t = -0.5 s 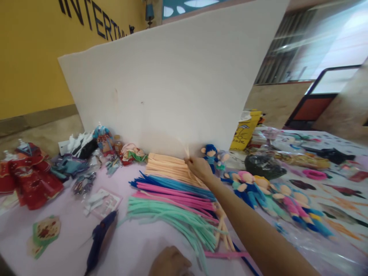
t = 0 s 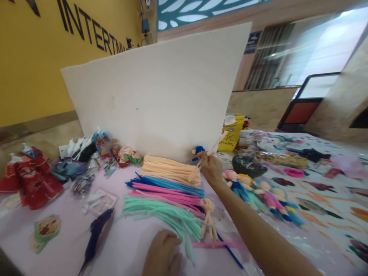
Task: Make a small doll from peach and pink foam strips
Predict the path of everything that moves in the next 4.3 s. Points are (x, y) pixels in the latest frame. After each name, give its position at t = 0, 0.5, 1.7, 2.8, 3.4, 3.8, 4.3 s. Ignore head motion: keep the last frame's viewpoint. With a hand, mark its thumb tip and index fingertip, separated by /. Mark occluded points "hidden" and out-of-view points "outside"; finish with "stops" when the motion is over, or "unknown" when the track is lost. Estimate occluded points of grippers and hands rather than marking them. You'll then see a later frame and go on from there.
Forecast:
peach foam strip: (208, 156) hidden (197, 246) outside outside outside outside
peach foam strip: hidden hidden (184, 242) outside outside outside outside
left hand: (172, 255)/(182, 244) (171, 251)/(180, 240) (162, 230)/(171, 231) outside outside outside outside
right hand: (193, 159)/(196, 156) (168, 174)/(170, 169) (175, 226)/(178, 245) outside outside unknown

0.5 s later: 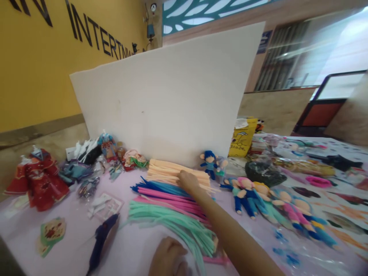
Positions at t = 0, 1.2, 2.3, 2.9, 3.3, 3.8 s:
peach foam strip: hidden (211, 266) outside outside outside outside
peach foam strip: hidden (195, 259) outside outside outside outside
left hand: (179, 267)/(189, 255) (170, 243)/(180, 245) outside outside outside outside
right hand: (175, 180)/(177, 175) (184, 239)/(189, 262) outside unknown

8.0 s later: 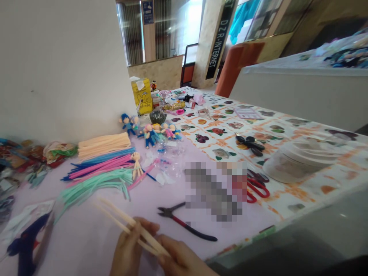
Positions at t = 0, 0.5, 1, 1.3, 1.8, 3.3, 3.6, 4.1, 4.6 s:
peach foam strip: (144, 234) (129, 237) (137, 235) (144, 221) (147, 223) (157, 232) (152, 227) (158, 206) (152, 226)
peach foam strip: (137, 240) (120, 243) (126, 241) (128, 234) (126, 232) (120, 233) (114, 229) (98, 219) (106, 215)
peach foam strip: hidden hidden hidden hidden hidden (132, 219) (128, 218) (127, 217) (124, 204)
left hand: (138, 220)/(144, 222) (121, 220)/(126, 220) (126, 213)/(132, 215) (134, 209)/(141, 207) (134, 205)/(140, 204) (124, 195)/(130, 193) (118, 191)/(124, 190) (101, 184)/(105, 184) (115, 205)/(115, 199)
right hand: (156, 257)/(154, 262) (157, 275)/(137, 251) (160, 271)/(140, 246) (152, 230)/(153, 236) (152, 227)/(156, 237) (153, 234)/(162, 246) (148, 228)/(160, 241) (154, 210)/(160, 222) (147, 227)/(154, 238)

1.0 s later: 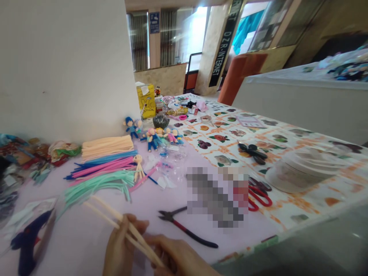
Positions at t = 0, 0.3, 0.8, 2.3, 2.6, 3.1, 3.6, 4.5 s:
peach foam strip: (138, 235) (146, 222) (149, 224) (158, 234) (153, 229) (160, 208) (153, 228) (157, 235)
peach foam strip: (129, 238) (135, 231) (133, 229) (128, 232) (123, 227) (106, 216) (111, 207) (111, 207)
peach foam strip: hidden hidden hidden (140, 221) (137, 220) (137, 218) (128, 202) (128, 202)
left hand: (128, 214)/(133, 216) (137, 209)/(143, 208) (136, 205)/(142, 206) (127, 195)/(132, 194) (122, 191)/(127, 191) (105, 184)/(108, 184) (118, 204)/(118, 199) (127, 209)/(130, 209)
right hand: (160, 272)/(141, 247) (154, 231)/(154, 238) (153, 228)/(157, 239) (154, 236)/(162, 248) (149, 229)/(161, 244) (156, 212)/(161, 224) (148, 228)/(154, 240) (174, 217)/(169, 233)

